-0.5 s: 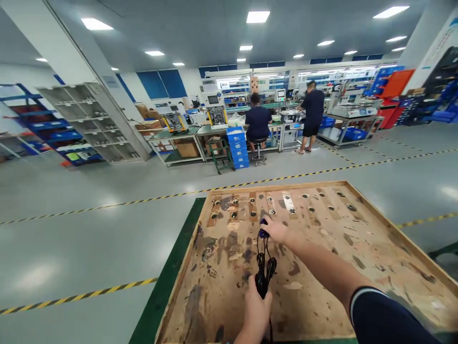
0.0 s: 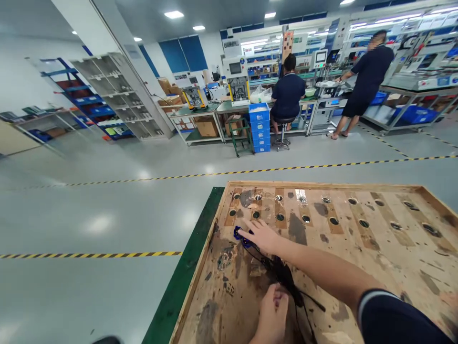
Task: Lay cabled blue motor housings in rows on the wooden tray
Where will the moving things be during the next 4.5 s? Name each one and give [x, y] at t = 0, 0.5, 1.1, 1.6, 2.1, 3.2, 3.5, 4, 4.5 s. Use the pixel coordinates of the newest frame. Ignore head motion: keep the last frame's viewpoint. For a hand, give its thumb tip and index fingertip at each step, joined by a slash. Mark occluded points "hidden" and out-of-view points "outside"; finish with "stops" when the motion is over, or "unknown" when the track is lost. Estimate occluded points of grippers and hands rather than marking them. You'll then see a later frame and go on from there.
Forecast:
blue motor housing with black cable: [238, 232] [253, 227] [249, 224] [244, 209] [234, 196] [230, 194] stops
blue motor housing with black cable: [246, 242] [250, 239] [257, 240] [257, 240] [257, 240] [247, 219] [237, 201] stops
blue motor housing with black cable: hidden hidden [243, 255] [243, 255] [243, 255] [243, 255] [243, 255] [248, 244] [248, 207]
left hand: [282, 292]/[278, 286] [238, 245]/[260, 228] [244, 236]/[256, 225] [244, 215]/[241, 210] [235, 201]/[230, 198] [249, 220]/[248, 218] [243, 200]/[239, 198] [247, 250]/[247, 246] [242, 204]/[241, 195]
right hand: [257, 240]/[244, 232] [287, 278]/[275, 254] [299, 236]/[284, 219] [273, 204]/[273, 202] [261, 201]/[260, 199] [271, 199]/[270, 197] [267, 216]/[269, 211] [277, 208]/[280, 213] [250, 216]/[251, 198]

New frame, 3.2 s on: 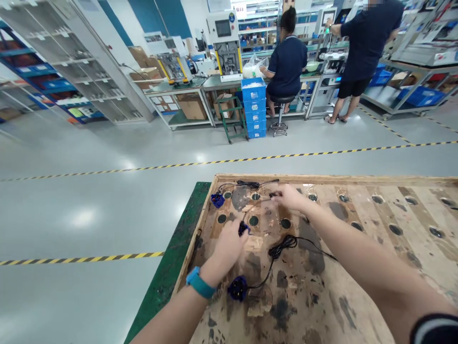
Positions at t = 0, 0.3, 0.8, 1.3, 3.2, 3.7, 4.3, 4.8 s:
blue motor housing with black cable: [243, 228] [228, 202] [233, 202] [233, 202] hidden hidden hidden hidden
blue motor housing with black cable: [238, 288] [238, 288] [244, 268] [244, 212] hidden hidden hidden hidden
left hand: [245, 230]/[243, 225] [237, 201]/[230, 198] [244, 275]/[243, 266] [234, 207]/[234, 194] unknown
right hand: [274, 199]/[272, 196] [270, 223]/[272, 215] [282, 212]/[287, 219] [246, 222]/[247, 198] unknown

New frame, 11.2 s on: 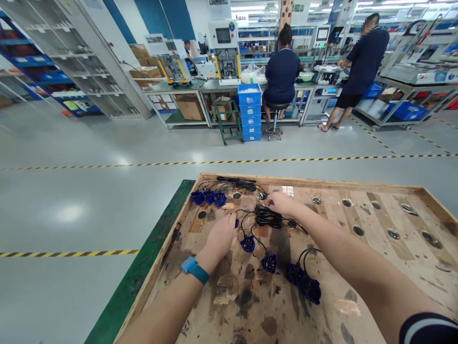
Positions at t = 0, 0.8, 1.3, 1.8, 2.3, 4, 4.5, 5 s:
blue motor housing with black cable: [235, 223] [235, 198] stops
blue motor housing with black cable: [248, 244] [248, 244] [248, 244] [249, 217] [244, 204] stops
blue motor housing with black cable: [269, 263] [269, 263] [269, 263] [269, 263] [270, 265] hidden [253, 205] [253, 205]
left hand: [235, 228]/[237, 217] [237, 202]/[234, 195] [246, 221]/[238, 210] [241, 220]/[250, 210] [276, 271]/[269, 248] unknown
right hand: [272, 207]/[267, 208] [262, 211]/[264, 206] [264, 222]/[268, 222] [278, 193]/[277, 189] [284, 223]/[280, 222] unknown

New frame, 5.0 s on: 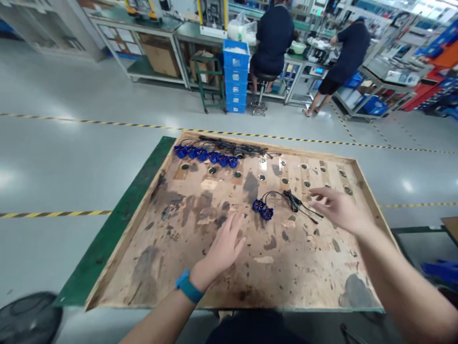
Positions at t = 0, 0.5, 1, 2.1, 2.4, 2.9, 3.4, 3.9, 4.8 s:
bunch of cabled blue motor housings: [263, 209] [261, 217] [246, 171] [237, 169] [237, 169] [237, 169] [237, 169] [237, 169] hidden
left hand: [241, 239]/[242, 218] [265, 220]/[264, 208] [254, 174]/[252, 158] [238, 169]/[239, 159] [241, 188]/[238, 174] [225, 208]/[219, 190] [222, 166]/[211, 147] [210, 161]/[194, 143] unknown

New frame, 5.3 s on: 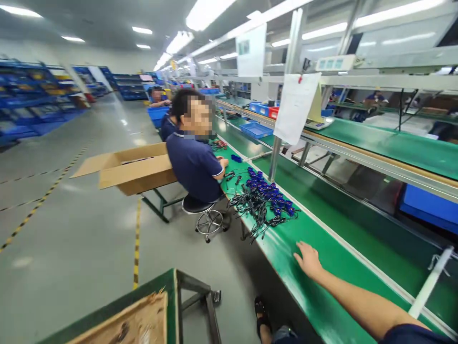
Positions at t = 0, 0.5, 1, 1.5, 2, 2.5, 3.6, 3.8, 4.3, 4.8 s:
blue motor housing with black cable: hidden hidden [279, 202] [279, 202] [300, 215] [268, 212] [285, 268] [291, 266] [294, 267] [290, 270]
blue motor housing with black cable: hidden hidden [295, 227] [295, 227] [309, 241] [342, 245] [306, 262] [302, 265] [304, 273] [300, 276]
blue motor housing with black cable: hidden hidden [308, 227] [336, 254] stops
pair of cabled blue motor housings: hidden hidden hidden hidden [346, 267] [346, 267] [346, 267] [346, 267] [347, 269] [347, 286]
right hand: [296, 254]/[295, 244] [283, 209]/[282, 201] [309, 232]/[309, 227] [333, 260]/[340, 259] [305, 246]/[308, 241] [338, 248]/[342, 251] [300, 273]/[306, 261] [325, 278]/[321, 262] [337, 292]/[338, 282] [338, 302]/[339, 285]

